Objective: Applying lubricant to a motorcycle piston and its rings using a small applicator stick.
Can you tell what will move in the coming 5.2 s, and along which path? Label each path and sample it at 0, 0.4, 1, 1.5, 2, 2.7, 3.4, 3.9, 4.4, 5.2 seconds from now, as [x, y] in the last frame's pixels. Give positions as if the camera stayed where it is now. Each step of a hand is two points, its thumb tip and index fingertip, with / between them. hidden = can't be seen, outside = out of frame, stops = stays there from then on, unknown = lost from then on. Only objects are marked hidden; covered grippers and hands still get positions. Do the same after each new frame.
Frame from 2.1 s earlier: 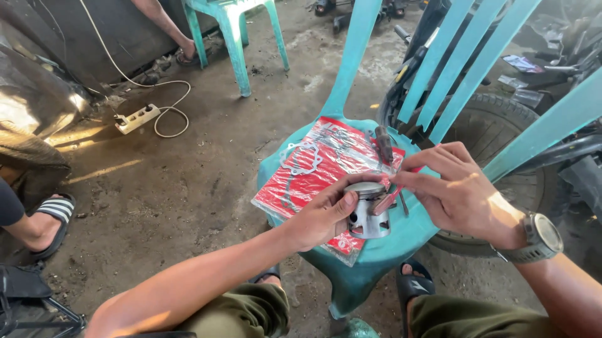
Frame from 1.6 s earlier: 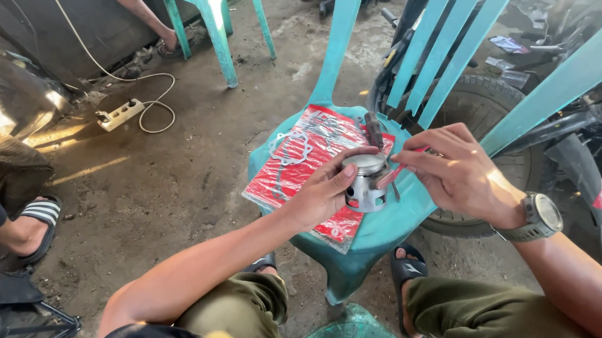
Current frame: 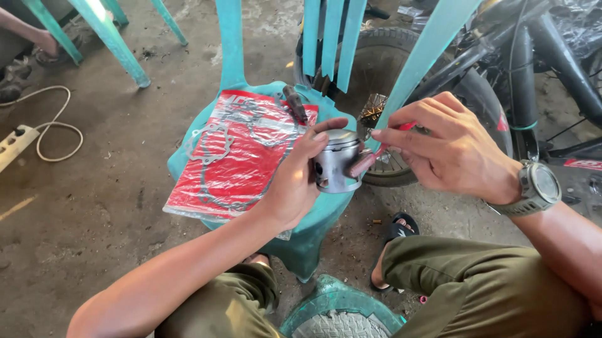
silver metal piston: [338, 161] [347, 162] [382, 186] [350, 168] [243, 145] [254, 154] [396, 197] [505, 270] [441, 264] [331, 224]
red toothbrush applicator: [387, 146] [391, 140] [437, 163] [406, 153] [363, 188] [345, 188] [418, 149] hidden hidden [336, 161]
teal plastic chair with broken slatted back: [271, 158] [271, 158] [271, 158] [271, 158] [273, 159] [261, 156] [250, 141] [250, 138] [240, 138] [236, 122]
left hand: [325, 137]/[346, 124] [333, 136]/[357, 123] [370, 155]/[387, 145] [335, 139]/[348, 130] [195, 121]/[225, 103] [219, 129]/[243, 119] [373, 165]/[387, 155] [517, 253]/[482, 208] [445, 246]/[428, 213] [323, 199]/[331, 190]
right hand: [401, 143]/[378, 140] [406, 133]/[394, 132] [453, 160]/[437, 158] [413, 161]/[406, 155] [346, 198]/[348, 185] [330, 195]/[333, 189] [368, 195]/[365, 171] [428, 148]/[426, 140] [417, 127]/[413, 120] [317, 163]/[315, 159]

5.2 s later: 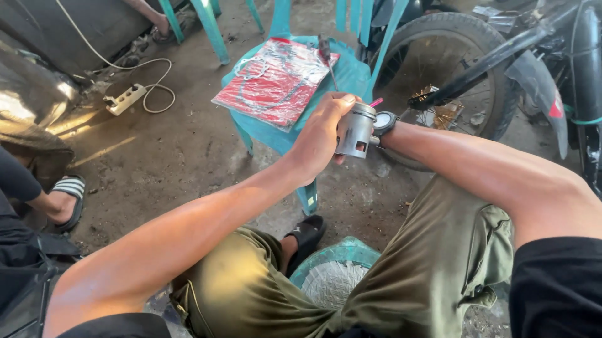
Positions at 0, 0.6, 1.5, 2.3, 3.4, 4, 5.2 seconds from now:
silver metal piston: [356, 131] [538, 140] outside outside outside outside outside
red toothbrush applicator: [373, 105] outside outside outside outside outside outside
teal plastic chair with broken slatted back: [296, 92] [526, 27] stops
left hand: [351, 103]/[360, 108] [542, 102]/[558, 111] outside outside outside outside outside
right hand: [356, 104]/[355, 103] outside outside outside outside outside outside

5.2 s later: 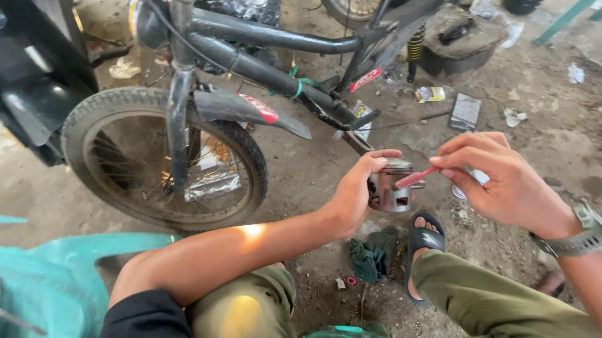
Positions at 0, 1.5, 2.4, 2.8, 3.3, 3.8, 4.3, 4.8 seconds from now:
silver metal piston: [390, 186] [429, 186] [432, 184] [434, 185] [433, 186] [433, 185] [432, 186] [437, 187]
red toothbrush applicator: [434, 169] [485, 177] [491, 169] [483, 175] [488, 171] [489, 170] [487, 172] [498, 171]
left hand: [381, 164]/[400, 157] [419, 162]/[439, 156] [425, 158]/[437, 153] [429, 157]/[441, 155] [429, 156]/[442, 156] [429, 157]/[442, 157] [427, 157]/[441, 157] [433, 156]/[446, 157]
right hand: [444, 176]/[430, 168] [494, 179]/[483, 170] [498, 176]/[484, 167] [496, 176]/[485, 167] [500, 173]/[486, 165] [501, 172]/[487, 165] [501, 174]/[487, 166] [504, 172]/[491, 169]

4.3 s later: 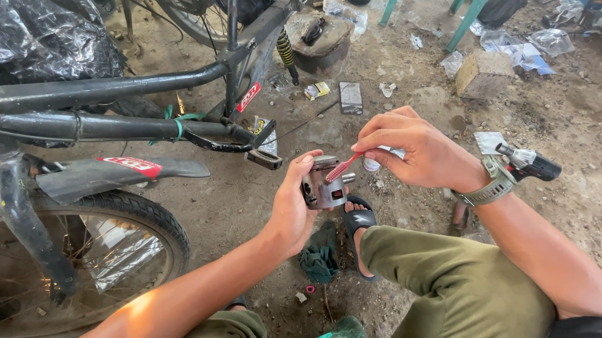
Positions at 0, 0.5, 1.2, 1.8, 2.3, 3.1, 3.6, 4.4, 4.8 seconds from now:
silver metal piston: [323, 183] [327, 182] [325, 181] [324, 182] [325, 183] [324, 182] [324, 181] [344, 168] [347, 171]
red toothbrush applicator: [356, 157] [363, 153] [361, 154] [359, 154] [358, 154] [358, 152] [361, 152] [564, 72] [573, 84]
left hand: [307, 160]/[322, 154] [310, 158]/[326, 152] [309, 158]/[325, 151] [310, 158]/[325, 152] [308, 158]/[324, 152] [306, 159]/[322, 153] [306, 157]/[322, 153] [322, 143]/[345, 145] [328, 145]/[350, 148]
right hand: [366, 155]/[353, 152] [368, 152]/[357, 154] [365, 153]/[354, 154] [365, 151]/[354, 154] [364, 151]/[354, 153] [365, 150]/[354, 150] [367, 153]/[356, 153] [569, 57]/[573, 51] outside

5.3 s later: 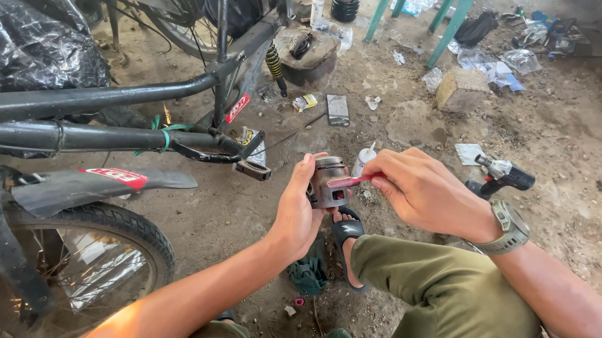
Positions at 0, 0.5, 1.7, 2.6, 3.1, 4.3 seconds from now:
left hand: [306, 157]/[329, 158] [308, 158]/[328, 157] [307, 158]/[329, 158] [325, 164]/[331, 156] [318, 167]/[328, 154] [318, 169]/[332, 154]

